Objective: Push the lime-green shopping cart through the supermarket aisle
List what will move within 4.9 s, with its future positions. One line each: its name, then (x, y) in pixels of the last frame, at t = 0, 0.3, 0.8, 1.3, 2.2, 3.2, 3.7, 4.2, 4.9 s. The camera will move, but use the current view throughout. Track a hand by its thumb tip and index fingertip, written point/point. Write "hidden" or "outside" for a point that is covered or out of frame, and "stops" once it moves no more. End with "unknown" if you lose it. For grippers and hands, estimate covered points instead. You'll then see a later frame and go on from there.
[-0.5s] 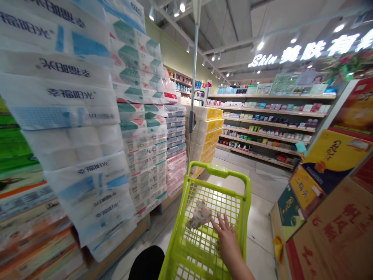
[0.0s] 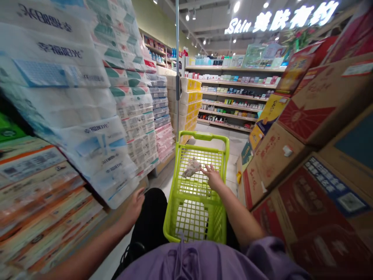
lime-green shopping cart: (197, 191) (203, 192) (206, 190) (202, 192) stops
small grey patterned cloth: (192, 168) (192, 168) (192, 168) (197, 167) (209, 175) (213, 168) (202, 171) (205, 168) (210, 168)
right hand: (213, 180)/(200, 167) (220, 185)/(208, 170) (223, 185)/(210, 169) (198, 171)/(198, 161) (212, 185)/(206, 180) (214, 176)/(209, 169) (209, 178)/(202, 172) (208, 177)/(203, 169) (213, 177)/(208, 169)

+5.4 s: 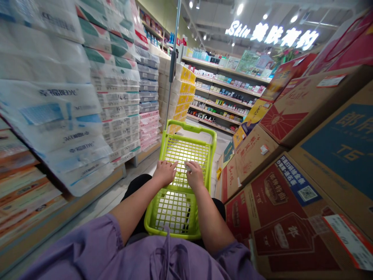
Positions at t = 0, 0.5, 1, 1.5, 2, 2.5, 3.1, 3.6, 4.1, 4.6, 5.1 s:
lime-green shopping cart: (180, 183) (180, 182) (182, 180) (183, 179) (186, 179) (191, 179) (193, 183) (187, 178) stops
small grey patterned cloth: (188, 166) (188, 171) (185, 172) (182, 174) (194, 175) (189, 178) (207, 176) (188, 179) (191, 180) stops
left hand: (175, 171)/(178, 162) (174, 169)/(176, 162) (173, 170)/(176, 161) (174, 188)/(181, 171) (175, 183)/(183, 170) (178, 180)/(185, 170) (180, 181)/(188, 172) (173, 180)/(185, 172) (172, 181)/(181, 171) (173, 181)/(183, 173) (174, 181)/(181, 176)
right hand: (191, 171)/(185, 163) (192, 178)/(185, 171) (179, 190)/(176, 176) (184, 186)/(178, 175) (196, 183)/(192, 175) (193, 185)/(189, 176) (203, 184)/(197, 176) (194, 187)/(185, 180) (193, 188)/(185, 181) (192, 187)/(186, 179) (193, 187)/(191, 176)

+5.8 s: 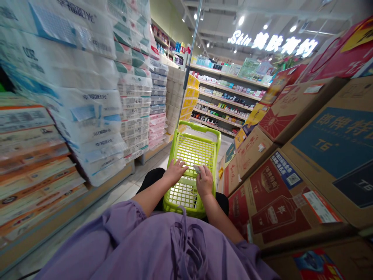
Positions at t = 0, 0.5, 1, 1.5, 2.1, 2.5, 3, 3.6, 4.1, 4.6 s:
small grey patterned cloth: (198, 169) (193, 170) (196, 169) (198, 170) (199, 171) (200, 171) (203, 170) (205, 168) (203, 167) (202, 171)
right hand: (199, 175)/(195, 167) (198, 174)/(193, 168) (200, 174)/(196, 167) (190, 172)/(184, 170) (199, 175)/(194, 170) (203, 177)/(197, 172) (205, 173)/(199, 169) (209, 171)/(204, 166) (204, 171)/(199, 166) (205, 176)/(199, 169)

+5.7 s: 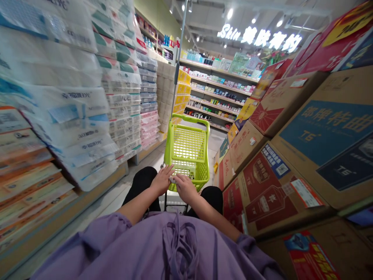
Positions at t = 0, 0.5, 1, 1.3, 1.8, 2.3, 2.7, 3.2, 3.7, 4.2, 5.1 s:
small grey patterned cloth: (173, 180) (191, 176) (183, 173) (196, 175) (184, 174) (184, 173) (183, 167) (184, 163) (175, 163) (208, 157) (187, 164)
left hand: (171, 178)/(175, 171) (173, 174)/(177, 168) (178, 180)/(182, 172) (177, 180)/(181, 171) (170, 174)/(171, 165) (170, 175)/(174, 168) (162, 174)/(167, 167) (169, 179)/(174, 166) (157, 175)/(159, 163) (157, 173)/(155, 160) (170, 169)/(169, 157)
right hand: (179, 183)/(173, 176) (195, 179)/(190, 176) (188, 177)/(182, 172) (199, 176)/(194, 174) (187, 176)/(181, 173) (188, 175)/(181, 171) (187, 169)/(180, 166) (188, 165)/(183, 161) (178, 164)/(175, 160) (210, 158)/(208, 152) (192, 165)/(187, 157)

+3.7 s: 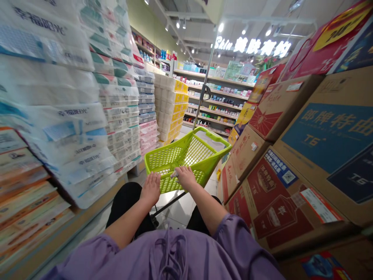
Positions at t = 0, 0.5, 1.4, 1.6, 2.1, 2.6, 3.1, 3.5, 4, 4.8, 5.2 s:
lime-green shopping cart: (184, 160) (186, 166) (186, 167) (184, 166) (182, 168) (181, 166) (177, 172) (181, 171) stops
small grey patterned cloth: (175, 173) (210, 165) (188, 174) (200, 171) (203, 170) (218, 165) (197, 174) (210, 175) (187, 178) (189, 173) (199, 171)
left hand: (157, 187)/(159, 175) (157, 186)/(155, 172) (170, 180)/(169, 167) (174, 181)/(176, 167) (171, 183)/(174, 168) (170, 182)/(174, 169) (169, 185)/(172, 172) (169, 187)/(175, 174) (172, 187)/(175, 173) (185, 176)/(188, 167) (195, 180)/(204, 173)
right hand: (178, 175)/(175, 170) (212, 166)/(209, 160) (193, 175)/(188, 167) (202, 171)/(198, 165) (204, 169)/(202, 168) (218, 165)/(217, 164) (197, 175)/(198, 173) (210, 175)/(209, 173) (189, 179)/(188, 176) (212, 171)/(213, 169) (212, 169)/(213, 170)

